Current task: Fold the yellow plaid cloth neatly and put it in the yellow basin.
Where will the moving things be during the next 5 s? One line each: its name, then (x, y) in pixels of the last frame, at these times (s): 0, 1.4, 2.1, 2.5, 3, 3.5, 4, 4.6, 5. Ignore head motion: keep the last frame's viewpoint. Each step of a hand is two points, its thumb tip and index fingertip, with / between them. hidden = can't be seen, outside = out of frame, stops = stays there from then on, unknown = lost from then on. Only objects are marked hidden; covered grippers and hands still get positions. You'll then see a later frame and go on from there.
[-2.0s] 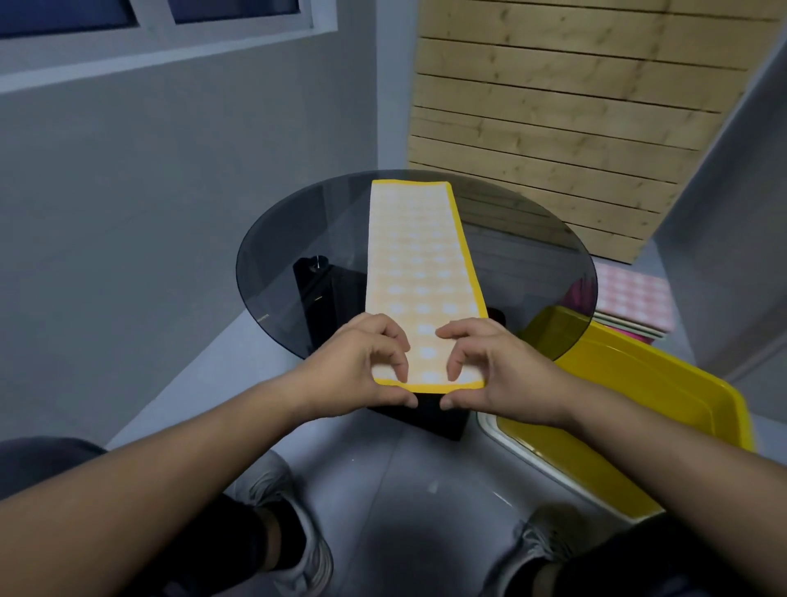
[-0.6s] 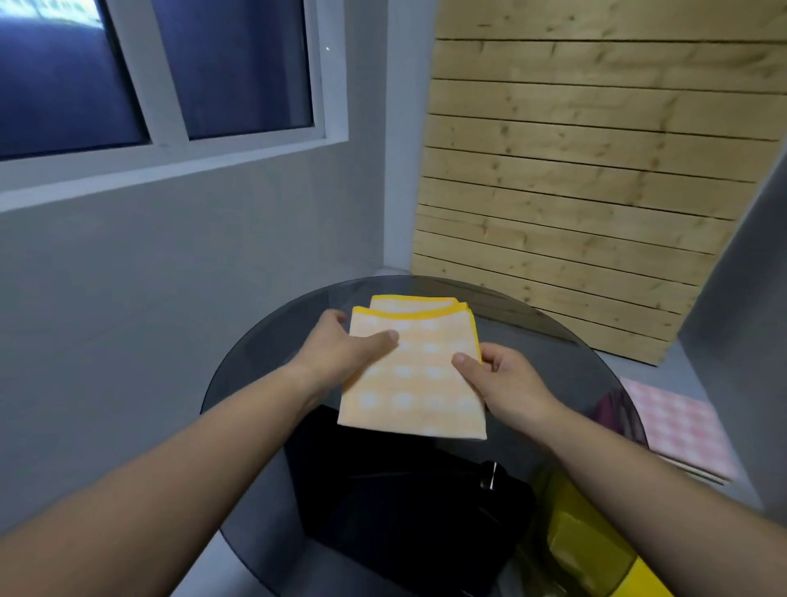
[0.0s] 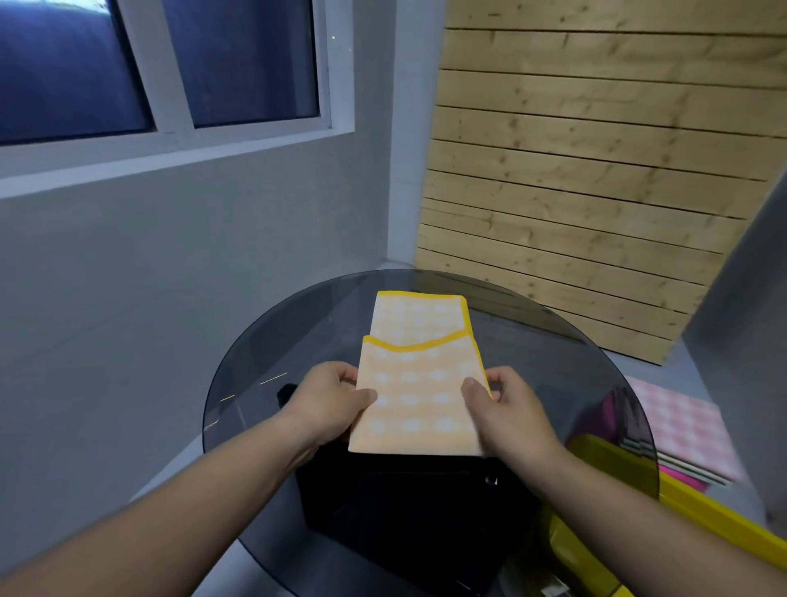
yellow plaid cloth: (421, 375) (420, 390) (419, 391) (419, 391) (419, 391) (419, 391) (417, 378) (437, 363) (425, 363)
left hand: (371, 392)/(370, 394) (395, 442)/(376, 416) (420, 428)/(401, 376) (424, 431)/(402, 378) (399, 454)/(384, 389) (400, 495)/(404, 422) (393, 465)/(406, 415) (378, 343)/(390, 350) (376, 387)/(364, 377)
right hand: (468, 377)/(470, 384) (468, 441)/(464, 412) (457, 423)/(458, 396) (451, 408)/(455, 366) (452, 407)/(452, 376) (455, 488)/(460, 483) (468, 437)/(473, 451) (470, 395)/(465, 379) (464, 376)/(471, 358)

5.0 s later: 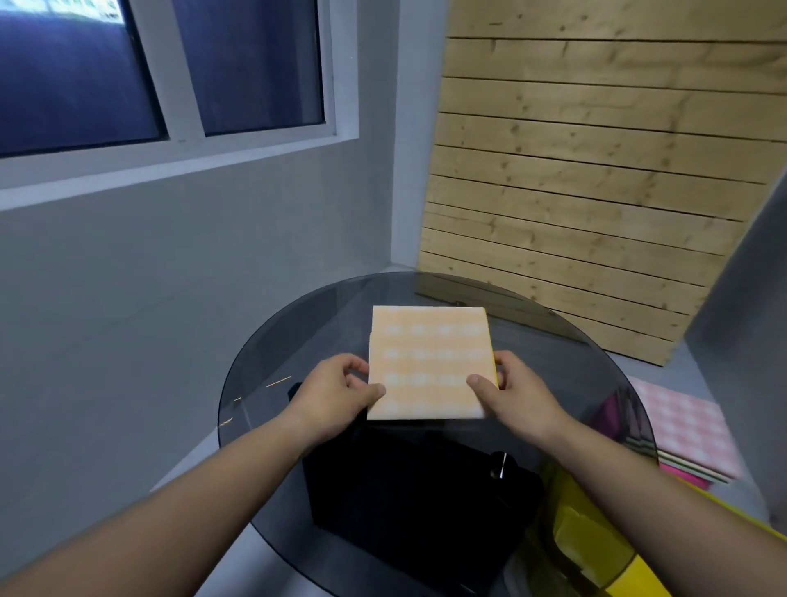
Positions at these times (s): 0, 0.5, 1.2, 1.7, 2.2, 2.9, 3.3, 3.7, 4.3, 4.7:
yellow plaid cloth: (430, 362) (423, 377) (427, 374) (421, 376) (421, 376) (433, 379) (521, 371) (785, 375) (723, 418) (688, 422)
left hand: (384, 385)/(372, 376) (383, 392)/(385, 385) (412, 391)/(407, 366) (417, 384)/(403, 348) (420, 384)/(397, 346) (410, 384)/(373, 363) (487, 362)/(453, 342) (728, 364)/(699, 341) (701, 403)/(667, 388) (689, 415)/(642, 395)
right hand: (469, 375)/(475, 357) (467, 384)/(466, 367) (459, 392)/(464, 395) (424, 362)/(428, 334) (437, 352)/(450, 325) (474, 372)/(484, 372) (577, 370)/(588, 345) outside (780, 433)/(775, 429) (738, 435)/(729, 433)

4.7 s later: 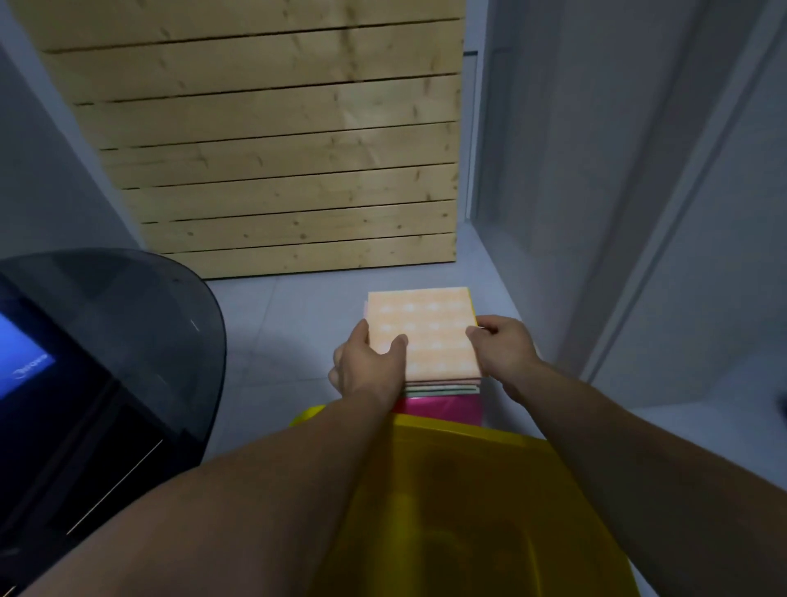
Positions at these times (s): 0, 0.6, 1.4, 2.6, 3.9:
yellow plaid cloth: (422, 334) (416, 334) (429, 324) (423, 565) (412, 565)
stack of folded cloths with pink plaid one: (437, 386) (437, 386) (440, 384) outside outside
left hand: (405, 332)/(368, 323) (392, 339)/(374, 339) (390, 329)/(376, 332) (376, 571)/(356, 536) (394, 583)/(353, 535)
right hand: (469, 328)/(466, 327) (463, 328)/(464, 330) (483, 322)/(486, 319) (489, 569)/(488, 593) (443, 569)/(465, 561)

